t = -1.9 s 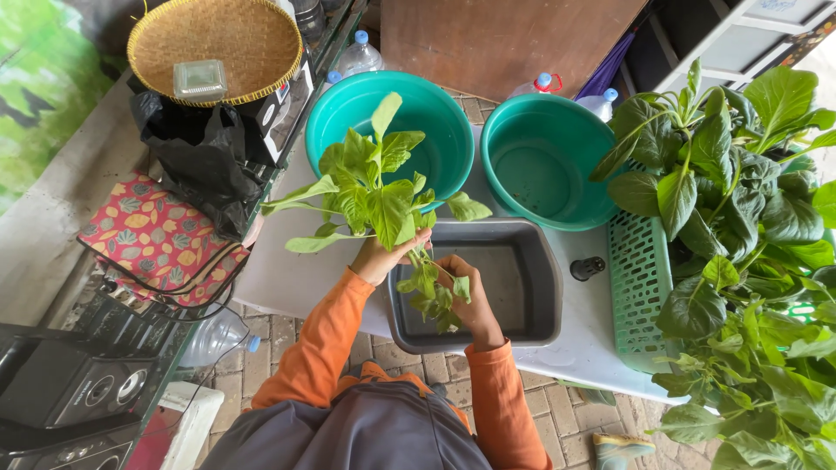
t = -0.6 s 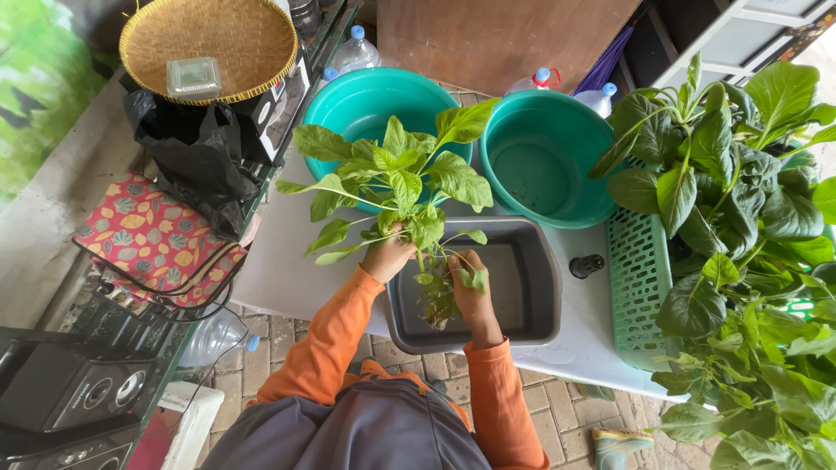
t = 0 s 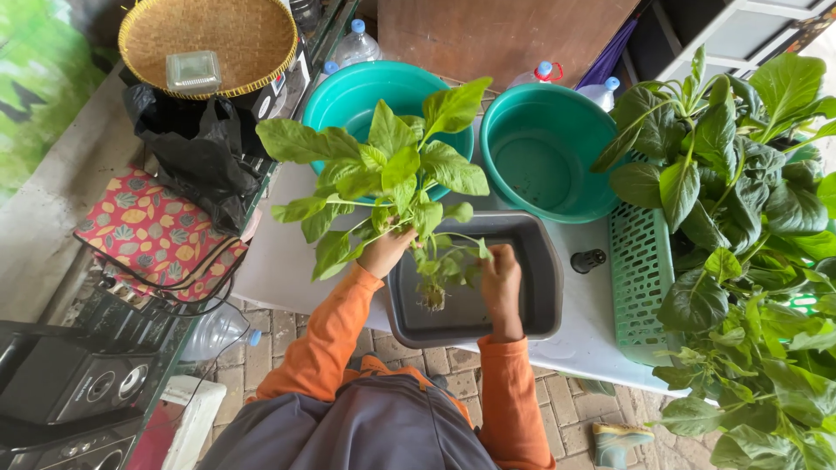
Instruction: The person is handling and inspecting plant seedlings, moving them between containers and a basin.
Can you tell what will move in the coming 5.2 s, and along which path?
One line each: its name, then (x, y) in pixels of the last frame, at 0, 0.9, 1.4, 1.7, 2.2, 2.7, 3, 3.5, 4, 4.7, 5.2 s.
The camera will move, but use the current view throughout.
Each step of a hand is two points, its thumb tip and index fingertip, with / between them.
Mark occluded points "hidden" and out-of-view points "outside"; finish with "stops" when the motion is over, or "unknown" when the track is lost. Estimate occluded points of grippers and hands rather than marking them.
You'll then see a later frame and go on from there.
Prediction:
leafy amaranth bunch with bare roots: (396, 189) (328, 200) (316, 194) (318, 193) (341, 172) (342, 147) (361, 120) (357, 124) (378, 119) (421, 121) (406, 126)
left hand: (421, 230)/(425, 220) (373, 195)/(377, 197) (363, 185)/(374, 182) (362, 181)/(374, 178) (383, 176)/(393, 170) (381, 241)/(344, 165) (347, 241)/(314, 200) (452, 236)/(456, 213) (444, 232)/(453, 224) (450, 245)/(450, 238) (444, 243)/(450, 232)
right hand: (487, 253)/(488, 254) (542, 288)/(539, 294) (561, 226)/(561, 231) (571, 188)/(571, 173) (476, 239)/(476, 227) (485, 238)/(473, 236) (482, 235)/(470, 230) (461, 244)/(450, 242) (456, 255)/(455, 236) (452, 222)/(455, 221) (497, 223)/(499, 225)

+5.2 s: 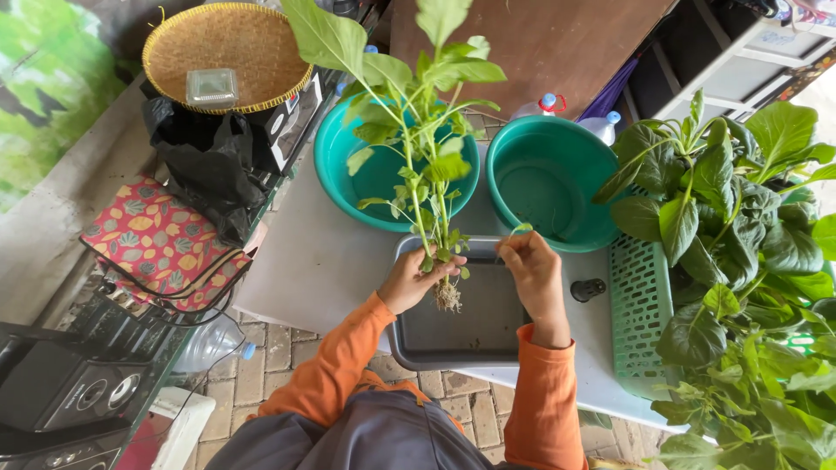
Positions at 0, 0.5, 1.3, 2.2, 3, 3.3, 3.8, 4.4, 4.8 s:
leafy amaranth bunch with bare roots: (415, 150) (411, 154) (421, 158) (437, 157) (456, 186) (455, 185) (451, 161) (451, 148) (514, 157)
left hand: (448, 266)/(454, 255) (448, 266)/(455, 244) (449, 287)/(461, 250) (451, 289)/(461, 261) (450, 285)/(470, 241) (454, 287)/(468, 240) (458, 289)/(466, 243) (451, 280)/(449, 258) (453, 280)/(449, 235)
right hand: (501, 248)/(503, 250) (490, 267)/(482, 259) (470, 265)/(463, 270) (464, 280)/(468, 281) (461, 276)/(462, 271) (466, 274)/(469, 274) (571, 206)/(573, 203) (506, 222)/(505, 211) (461, 238)/(462, 227)

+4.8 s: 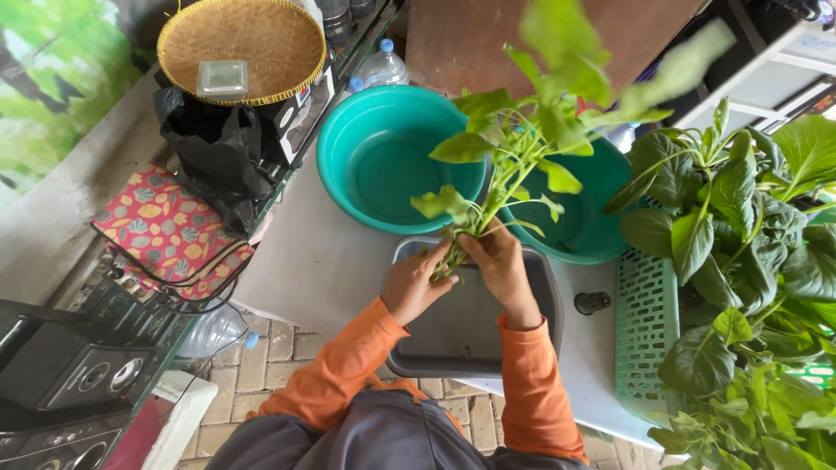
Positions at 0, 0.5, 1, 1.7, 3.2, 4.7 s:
leafy amaranth bunch with bare roots: (522, 157) (538, 182) (471, 191) (402, 211) (374, 213) (395, 199)
left hand: (453, 279)/(450, 233) (435, 278)/(431, 220) (454, 261)/(458, 222) (416, 255)/(412, 239) (408, 243)/(407, 237) (418, 234)/(416, 225)
right hand: (463, 237)/(464, 226) (484, 248)/(478, 231) (453, 272)/(448, 252) (427, 293)/(436, 274) (433, 291)/(442, 273) (459, 275)/(460, 255)

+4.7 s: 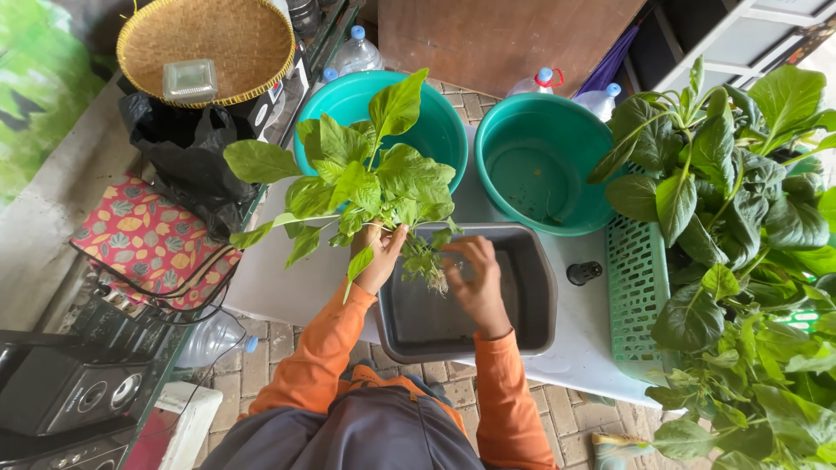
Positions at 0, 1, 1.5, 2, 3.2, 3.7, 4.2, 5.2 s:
leafy amaranth bunch with bare roots: (372, 193) (375, 187) (362, 185) (352, 184) (285, 188) (291, 178) stops
left hand: (404, 227)/(401, 217) (410, 225)/(409, 224) (404, 221)/(402, 215) (400, 218)/(399, 218) (296, 193)/(291, 189) unknown
right hand: (448, 264)/(447, 244) (427, 267)/(431, 259) (429, 256)/(434, 256) (425, 255)/(431, 256) (621, 336)/(625, 328) outside outside outside

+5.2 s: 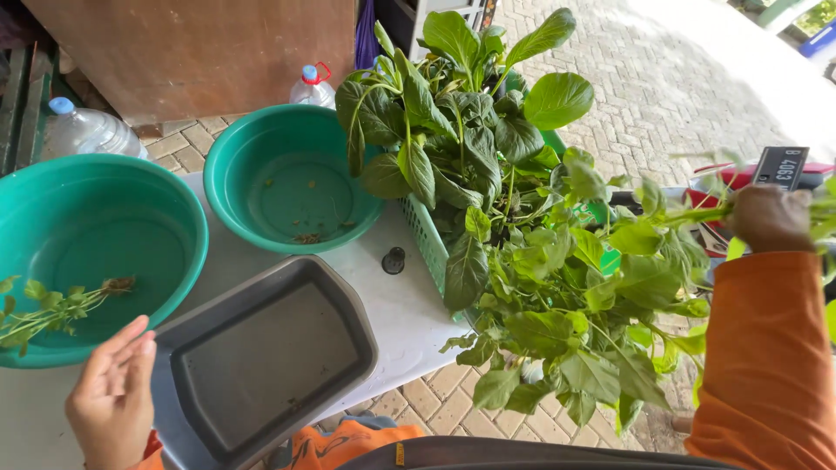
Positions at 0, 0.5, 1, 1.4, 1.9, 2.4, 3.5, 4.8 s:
tall long-stemmed amaranth bunch: (745, 215) (645, 189) (402, 124) (285, 113) outside outside outside outside
left hand: (147, 347)/(140, 331) (206, 308)/(201, 283) (343, 259)/(316, 173) (309, 263)/(309, 249) (235, 287)/(243, 276) (259, 330)/(257, 311) (275, 346)/(260, 316) (280, 341)/(265, 310)

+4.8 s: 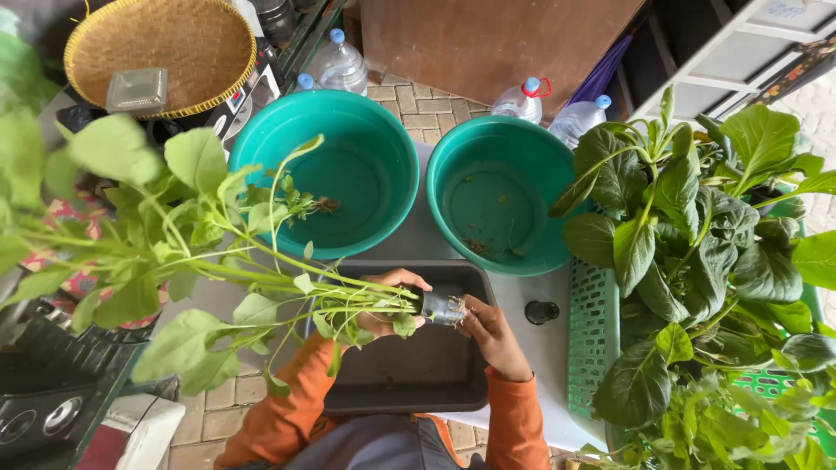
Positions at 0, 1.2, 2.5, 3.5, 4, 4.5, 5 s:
tall long-stemmed amaranth bunch: (216, 261) (178, 324) (219, 292) (184, 285) (183, 285) (233, 221) (305, 192)
black plastic net pot: (441, 308) (414, 273) (442, 298) (567, 313) (556, 314) stops
small clump of roots: hidden (521, 243) (482, 245) stops
left hand: (422, 320)/(424, 286) (413, 295)/(404, 262) (411, 305)/(417, 274) (388, 281)/(395, 275) (401, 288)/(404, 282) (369, 272)/(389, 260) (397, 283)/(400, 265)
right hand: (462, 308)/(449, 312) (515, 247)/(503, 257) (440, 315)/(440, 284) (567, 311)/(589, 298) (446, 320)/(465, 284) (414, 318)/(411, 301) (411, 312)/(420, 303)

